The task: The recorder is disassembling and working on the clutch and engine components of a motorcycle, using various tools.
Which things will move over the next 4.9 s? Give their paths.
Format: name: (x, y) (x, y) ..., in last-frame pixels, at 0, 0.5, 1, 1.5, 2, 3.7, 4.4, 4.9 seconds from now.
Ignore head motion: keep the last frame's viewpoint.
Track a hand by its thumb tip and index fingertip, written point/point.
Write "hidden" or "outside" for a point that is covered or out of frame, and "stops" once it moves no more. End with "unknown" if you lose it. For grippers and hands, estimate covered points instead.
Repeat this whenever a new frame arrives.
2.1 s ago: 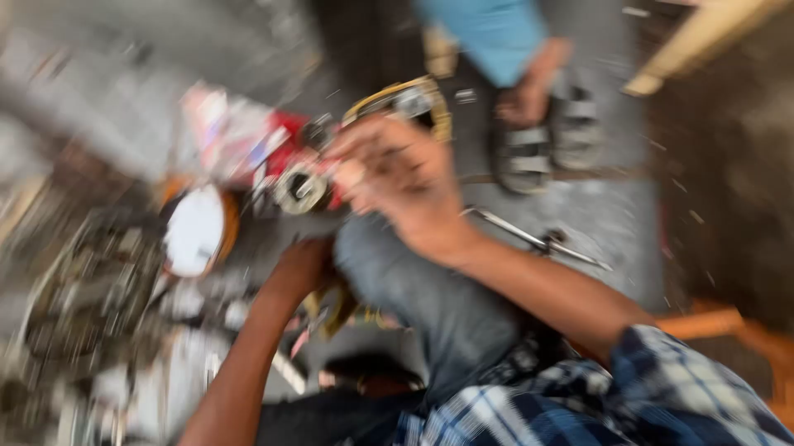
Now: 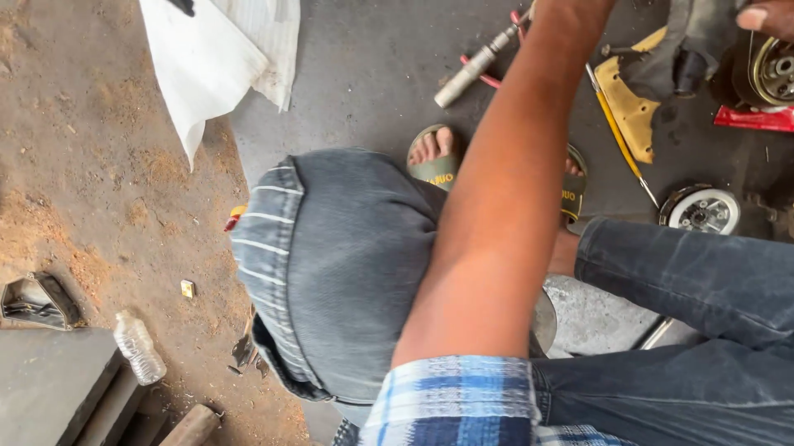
right hand: (747, 28)/(754, 52) (692, 54)/(689, 10) outside outside outside unknown

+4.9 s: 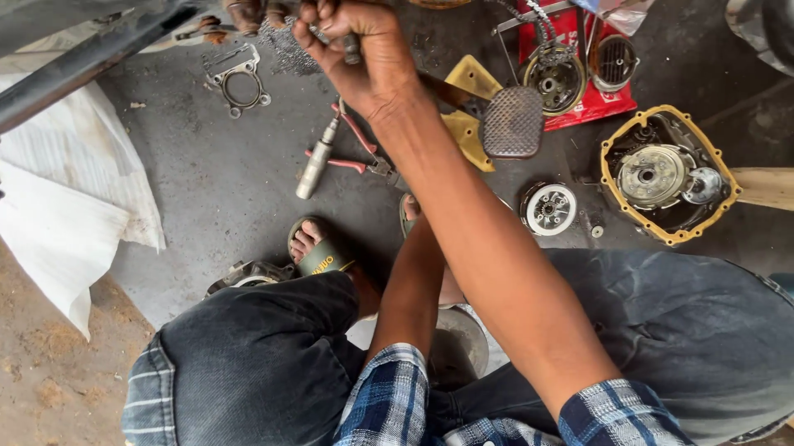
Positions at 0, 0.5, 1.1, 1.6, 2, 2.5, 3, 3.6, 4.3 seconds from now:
long yellow screwdriver: (450, 169) (450, 169) (400, 175) (358, 180) (304, 193) (346, 147) (353, 86) (364, 84) (365, 88)
left hand: (463, 129)/(446, 119) (365, 171)/(351, 163) (423, 99)/(412, 98) (354, 114)/(351, 106) (323, 130)/(319, 130) (346, 60)/(343, 54) (353, 27)/(361, 31) (363, 10)/(371, 34) outside/(368, 10)
right hand: (327, 29)/(340, 26) (315, 33)/outside (325, 31)/outside (317, 36)/(324, 21) (317, 48)/(320, 29) (356, 68)/(366, 17) (357, 137)/(372, 76) (362, 124)/(357, 73) (362, 120)/(354, 86)

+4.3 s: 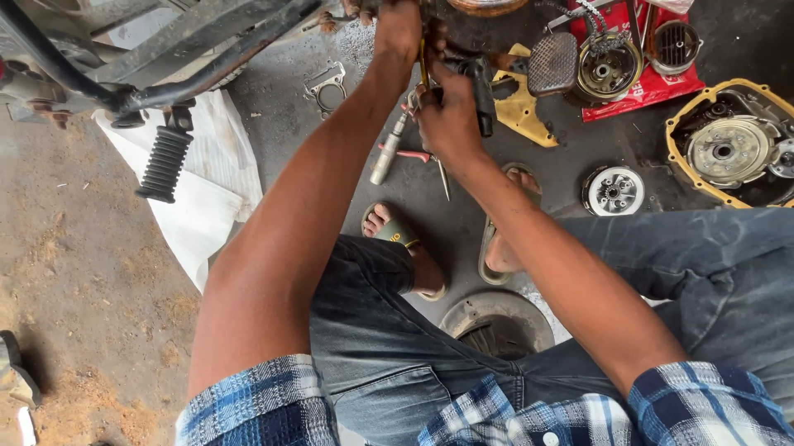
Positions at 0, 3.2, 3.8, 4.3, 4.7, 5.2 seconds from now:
long yellow screwdriver: (423, 68) hidden (416, 39) (423, 48) (415, 46) (416, 40)
left hand: outside/(428, 10) (397, 8)/(398, 23) (406, 4)/(426, 13) (412, 21)/(430, 31) (400, 15)/(422, 40) (399, 14)/(419, 42)
right hand: (419, 88)/(414, 61) (410, 97)/(405, 71) (423, 94)/(415, 59) (427, 71)/(422, 53) (420, 83)/(409, 74) (419, 97)/(426, 72)

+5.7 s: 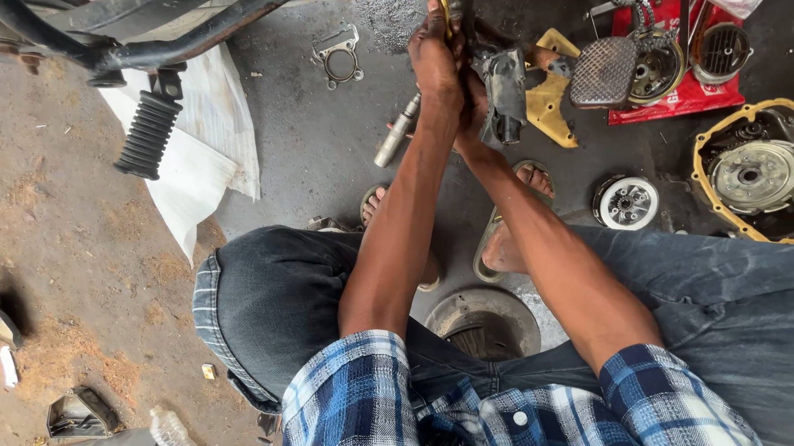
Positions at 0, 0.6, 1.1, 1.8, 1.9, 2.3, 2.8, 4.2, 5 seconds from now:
long yellow screwdriver: (448, 27) (442, 20) (435, 11) (433, 9) (432, 9) (433, 12) (431, 13) (421, 10) (428, 30)
left hand: (432, 7)/(453, 32) (429, 11)/(456, 37) (426, 11)/(454, 37) (429, 14)/(446, 53) (428, 13)/(447, 47) (428, 14)/(445, 47) (427, 16)/(446, 50) (423, 4)/(426, 20) (425, 12)/(427, 32)
right hand: (432, 91)/(450, 62) (439, 97)/(456, 60) (435, 104)/(447, 67) (409, 112)/(438, 73) (411, 110)/(436, 73) (408, 113)/(431, 81) (399, 121)/(430, 81) (434, 126)/(415, 123) (405, 100)/(390, 108)

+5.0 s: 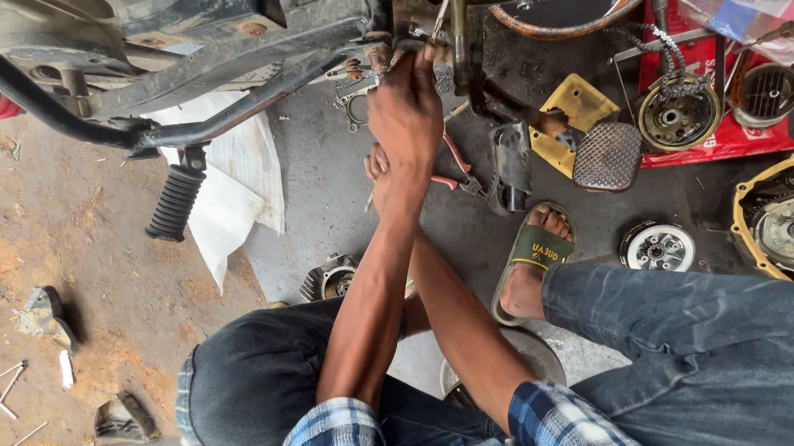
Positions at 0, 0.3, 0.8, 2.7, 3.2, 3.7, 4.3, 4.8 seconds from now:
long yellow screwdriver: (424, 62) (407, 37) (412, 30) (252, 32) (250, 50) (288, 91) (349, 91) (460, 65)
left hand: (416, 52)/(421, 67) (401, 42)/(408, 58) (398, 26)/(420, 57) (407, 47)/(414, 43) (402, 44)/(420, 44) outside (407, 3)/outside outside/(415, 4)
right hand: (405, 127)/(391, 134) (409, 122)/(393, 127) (412, 110)/(391, 108) outside/(244, 7) (267, 10)/(227, 49) (280, 78)/(264, 104) (327, 141)/(325, 149) (430, 103)/(422, 110)

